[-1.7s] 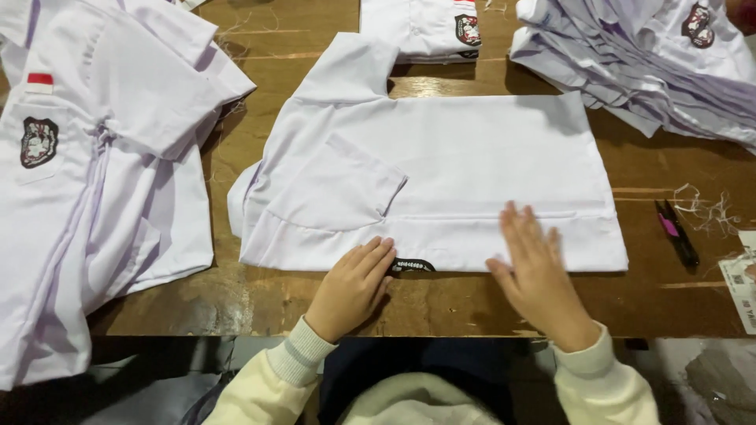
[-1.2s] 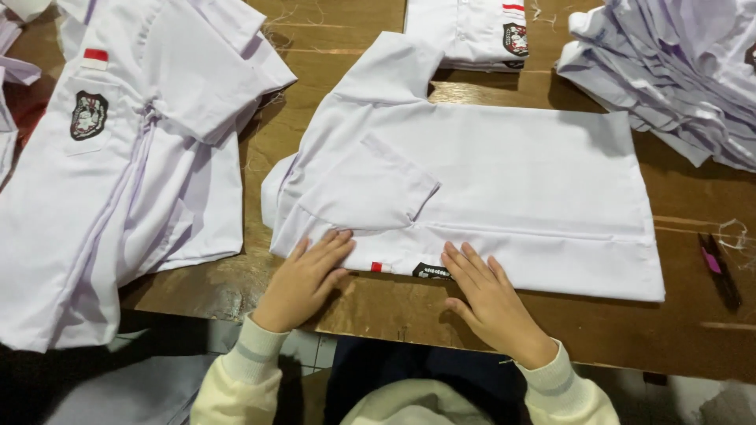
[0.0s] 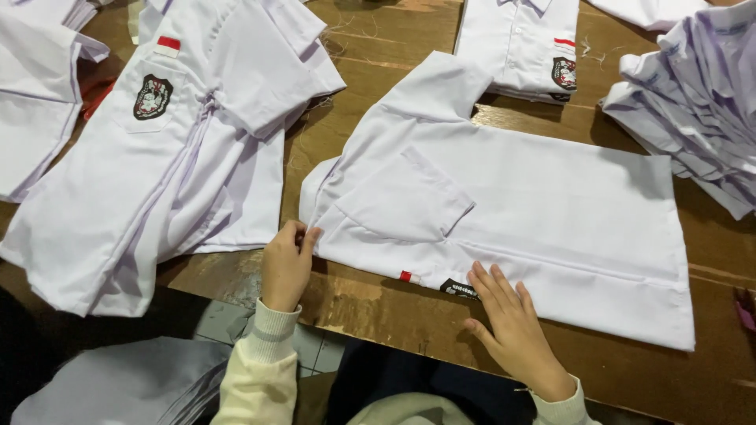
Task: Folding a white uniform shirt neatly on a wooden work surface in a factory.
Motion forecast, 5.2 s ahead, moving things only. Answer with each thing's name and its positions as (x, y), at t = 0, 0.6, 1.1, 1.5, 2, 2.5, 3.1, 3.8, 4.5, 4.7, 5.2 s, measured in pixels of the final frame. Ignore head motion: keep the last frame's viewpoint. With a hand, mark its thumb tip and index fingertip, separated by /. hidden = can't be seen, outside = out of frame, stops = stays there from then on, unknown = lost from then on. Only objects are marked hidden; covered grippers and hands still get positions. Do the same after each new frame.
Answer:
left hand: (315, 230)/(307, 238) (306, 235)/(306, 230) (434, 275)/(445, 250) (427, 286)/(439, 255) (366, 252)/(351, 219) (380, 267)/(353, 218) (400, 277)/(403, 244) (359, 244)/(354, 212) (381, 247)/(354, 203) (380, 250)/(355, 205) (367, 227)/(352, 185)
right hand: (462, 321)/(469, 273) (462, 321)/(468, 274) (433, 294)/(445, 253) (427, 292)/(446, 250) (426, 296)/(442, 252) (426, 293)/(437, 251) (424, 297)/(437, 252) (429, 296)/(440, 254) (540, 304)/(564, 265) (614, 312)/(644, 283) (614, 288)/(653, 264)

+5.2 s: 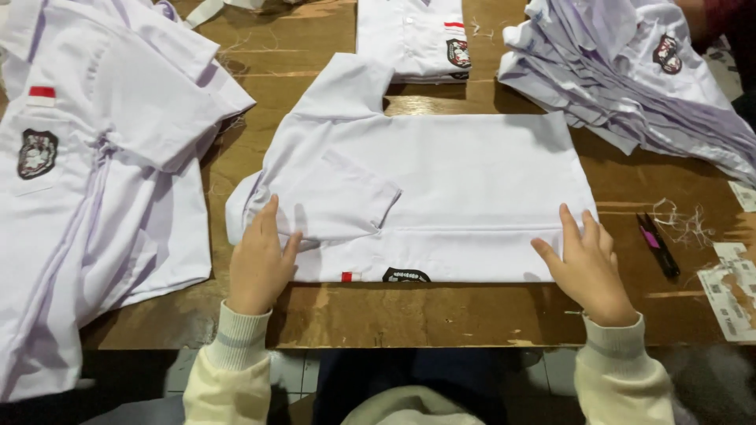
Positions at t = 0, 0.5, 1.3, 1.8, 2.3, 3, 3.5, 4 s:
left hand: (300, 235)/(275, 197) (329, 169)/(311, 167) (312, 173)/(310, 146) (315, 173)/(313, 165) (292, 160)/(308, 169) (295, 227)/(290, 205) (293, 201)/(276, 176) (327, 231)/(320, 200)
right hand: (534, 238)/(564, 208) (378, 180)/(398, 179) (380, 191)/(388, 177) (378, 192)/(386, 183) (373, 206)/(369, 203) (357, 257)/(366, 252) (341, 232)/(328, 210) (339, 251)/(330, 218)

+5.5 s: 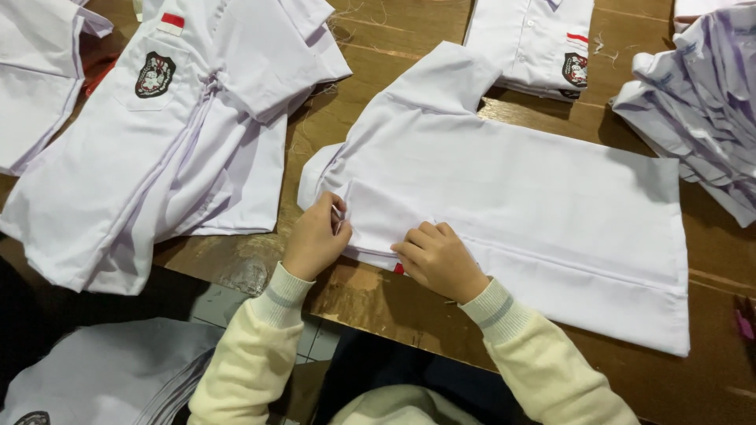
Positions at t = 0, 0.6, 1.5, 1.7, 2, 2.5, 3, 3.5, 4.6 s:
left hand: (346, 226)/(342, 212) (370, 181)/(359, 159) (396, 222)/(393, 188) stops
right hand: (398, 255)/(399, 253) (400, 245)/(390, 215) (401, 245)/(400, 210) (423, 253)/(435, 212) (535, 267)/(555, 232) (486, 255)/(493, 224) (443, 236)/(437, 217) (447, 233)/(443, 224) (446, 235)/(449, 231)

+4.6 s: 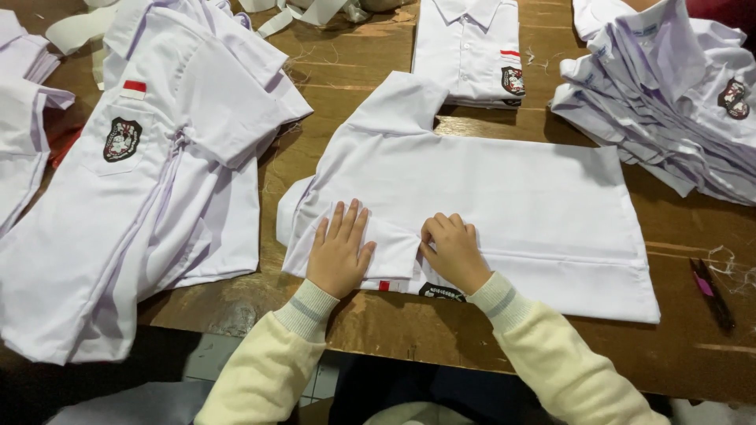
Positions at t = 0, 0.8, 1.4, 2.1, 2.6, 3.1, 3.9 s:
white short-sleeved uniform shirt: (461, 217) (459, 218) (460, 217) (457, 216) (463, 222) (462, 218) (464, 241)
left hand: (373, 244)/(366, 211) (372, 244)/(366, 211) (375, 244)/(367, 210) (372, 247)/(366, 213) (332, 282)/(334, 260) (324, 278)/(332, 267) (321, 265)/(326, 250)
right hand: (425, 247)/(427, 242) (365, 247)/(383, 215) (384, 275)/(396, 232) (576, 280)/(590, 247) (638, 327)/(634, 292) (638, 321)/(629, 301) (654, 296)/(651, 268)

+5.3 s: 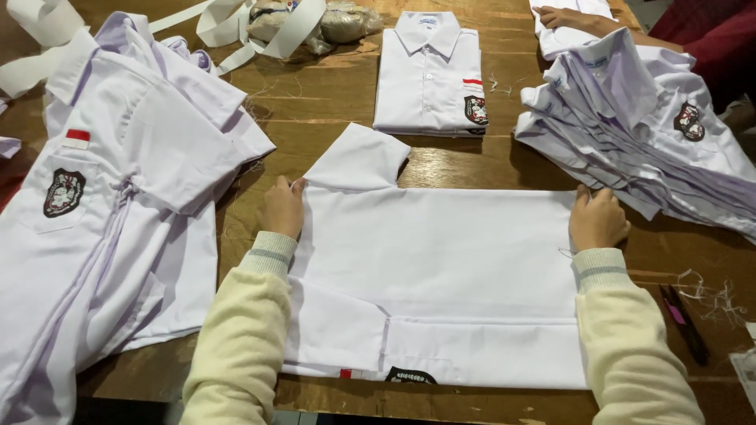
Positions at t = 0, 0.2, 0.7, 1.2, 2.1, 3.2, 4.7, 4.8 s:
white short-sleeved uniform shirt: (435, 274) (436, 275) (437, 275) (438, 274) (439, 273) (435, 304) (429, 299) (429, 300)
left hand: (301, 179)/(291, 192) (301, 181)/(291, 193) (300, 179)/(291, 190) (296, 180)/(292, 190) (296, 185)/(292, 190) (274, 242)/(270, 224) (263, 238)/(254, 228) (259, 238)/(255, 228)
right hand: (584, 184)/(596, 201) (586, 184)/(599, 200) (588, 181)/(593, 202) (589, 183)/(591, 205) (582, 212)/(587, 213) (606, 271)/(609, 265) (601, 275)/(605, 269) (600, 275)/(604, 268)

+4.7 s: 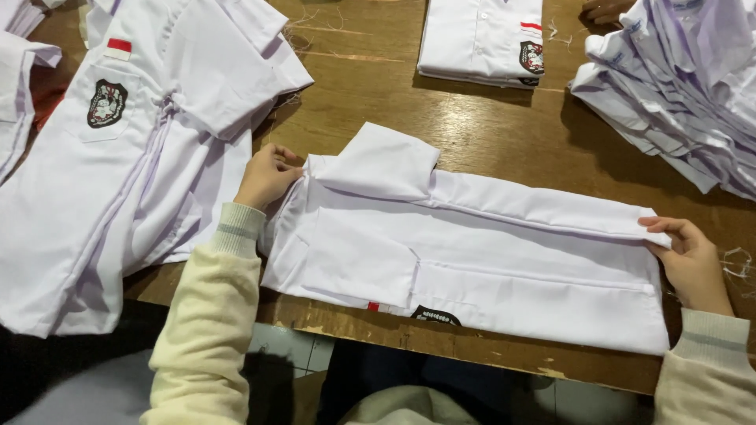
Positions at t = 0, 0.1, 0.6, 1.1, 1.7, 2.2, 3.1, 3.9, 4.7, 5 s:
left hand: (300, 171)/(292, 161) (297, 171)/(293, 160) (313, 178)/(321, 171) (307, 197)/(303, 196) (304, 180)/(312, 165) (308, 168)/(320, 167) (302, 169)/(308, 167) (298, 173)/(295, 164) (307, 180)/(299, 195) (310, 190)/(287, 179)
right hand: (645, 241)/(651, 235) (644, 240)/(651, 234) (637, 241)/(633, 232) (649, 254)/(637, 238) (653, 219)/(647, 204) (638, 213)/(628, 205) (580, 262)/(575, 244) (592, 269)/(579, 253) stops

